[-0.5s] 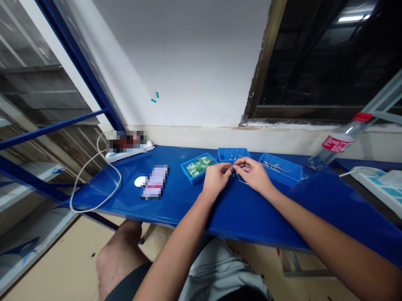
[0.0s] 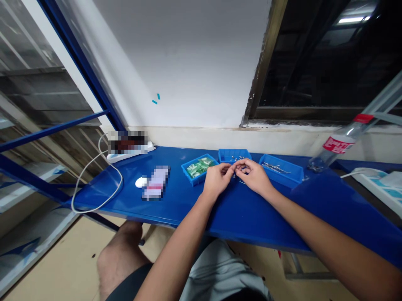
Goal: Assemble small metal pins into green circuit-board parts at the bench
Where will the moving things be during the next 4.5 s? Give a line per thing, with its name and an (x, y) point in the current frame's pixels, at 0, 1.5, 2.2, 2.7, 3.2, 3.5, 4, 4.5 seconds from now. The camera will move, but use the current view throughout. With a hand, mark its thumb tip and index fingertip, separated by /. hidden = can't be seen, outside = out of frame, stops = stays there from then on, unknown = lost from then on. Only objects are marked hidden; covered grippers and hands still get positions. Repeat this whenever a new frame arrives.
small metal pin: (234, 167) (233, 168) (234, 168) (242, 160) hidden hidden hidden hidden
left hand: (234, 168)/(236, 167) (230, 171)/(234, 166) (232, 168)/(231, 159) (231, 167)/(233, 158) (228, 164)/(230, 156) (228, 165)/(230, 157) (229, 168)/(231, 160) (231, 168)/(234, 163)
right hand: (236, 170)/(233, 167) (233, 170)/(235, 168) (236, 168)/(238, 166) (244, 161)/(240, 158) (236, 169)/(231, 167) (232, 179)/(230, 180) (236, 168)/(233, 165) (236, 168)/(236, 164)

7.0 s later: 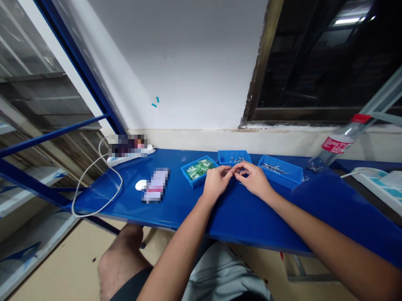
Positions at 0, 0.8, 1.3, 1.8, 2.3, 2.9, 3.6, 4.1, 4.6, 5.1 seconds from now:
left hand: (234, 171)/(235, 170) (233, 170)/(234, 171) (230, 173)/(232, 168) (230, 172)/(232, 164) (245, 189)/(248, 189) (230, 168)/(231, 161) (233, 170)/(233, 164) (235, 169)/(232, 163) (231, 171)/(227, 158) (233, 175)/(235, 163)
right hand: (236, 173)/(233, 172) (235, 172)/(233, 170) (234, 171)/(235, 168) (237, 169)/(237, 163) (243, 162)/(239, 160) (237, 167)/(236, 164) (234, 172)/(235, 168) (236, 170)/(235, 168) (235, 171)/(232, 170) (236, 171)/(237, 173)

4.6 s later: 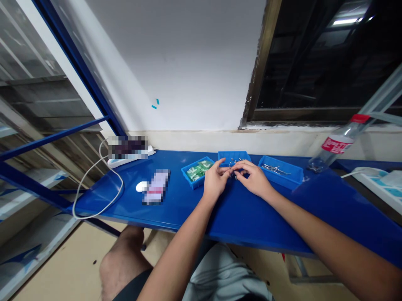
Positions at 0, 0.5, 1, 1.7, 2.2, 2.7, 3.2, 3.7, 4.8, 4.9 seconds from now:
thin silver metal pin: (232, 169) (235, 171) (233, 170) (235, 170) (242, 166) (245, 157) (251, 154) (252, 159) (235, 168) (235, 169)
left hand: (232, 172)/(227, 159) (233, 176)/(235, 164) (234, 169)/(226, 158) (235, 169)/(232, 159) (231, 167)/(235, 163) (234, 183)/(241, 181) (236, 183)/(241, 181) (238, 184)/(243, 182) (231, 173)/(235, 161) (231, 174)/(234, 157)
right hand: (235, 172)/(232, 171) (237, 172)/(237, 174) (233, 172)/(233, 177) (233, 173)/(230, 175) (238, 165)/(235, 168) (242, 161)/(239, 164) (248, 157)/(245, 160) (254, 155)/(250, 158) (235, 171)/(234, 169) (235, 172)/(234, 169)

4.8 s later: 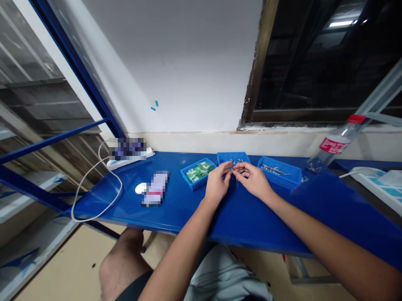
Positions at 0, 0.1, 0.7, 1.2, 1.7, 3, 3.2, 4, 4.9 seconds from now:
left hand: (230, 174)/(234, 162) (230, 175)/(233, 158) (233, 173)/(236, 169) (230, 175)/(233, 167) (233, 173)/(235, 171) (230, 176)/(235, 171) (231, 173)/(234, 169) (229, 174)/(232, 167) (240, 187)/(242, 184)
right hand: (234, 172)/(234, 170) (234, 173)/(234, 170) (235, 174)/(232, 171) (233, 175)/(233, 171) (234, 174)/(232, 172) (233, 174)/(234, 171) (234, 175)/(232, 171) (233, 174)/(234, 169) (241, 165)/(238, 163)

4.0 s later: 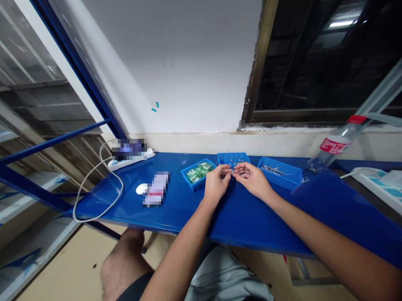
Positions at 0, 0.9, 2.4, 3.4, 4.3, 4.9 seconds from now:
thin silver metal pin: hidden hidden (235, 168) (233, 170) (234, 170) (256, 155)
left hand: (230, 175)/(233, 167) (241, 187)/(243, 184) (233, 171)/(233, 167) (232, 175)/(228, 160) (234, 170)/(228, 158) (235, 183)/(242, 180)
right hand: (233, 175)/(235, 170) (242, 166)/(238, 163) (236, 175)/(234, 168) (236, 173)/(233, 170) (233, 174)/(230, 176) (252, 159)/(249, 160)

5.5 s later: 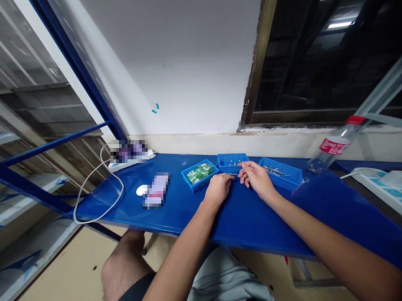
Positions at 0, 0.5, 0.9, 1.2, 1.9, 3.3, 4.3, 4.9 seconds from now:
thin silver metal pin: (242, 165) (235, 170) stops
left hand: (229, 182)/(238, 179) (229, 175)/(233, 171) (233, 174)/(231, 168) (236, 173)/(233, 168) (229, 179)/(233, 174) (230, 176)/(232, 170) (231, 177)/(235, 173) (235, 174)/(236, 174)
right hand: (241, 164)/(239, 166) (236, 171)/(234, 169) (234, 176)/(233, 172) stops

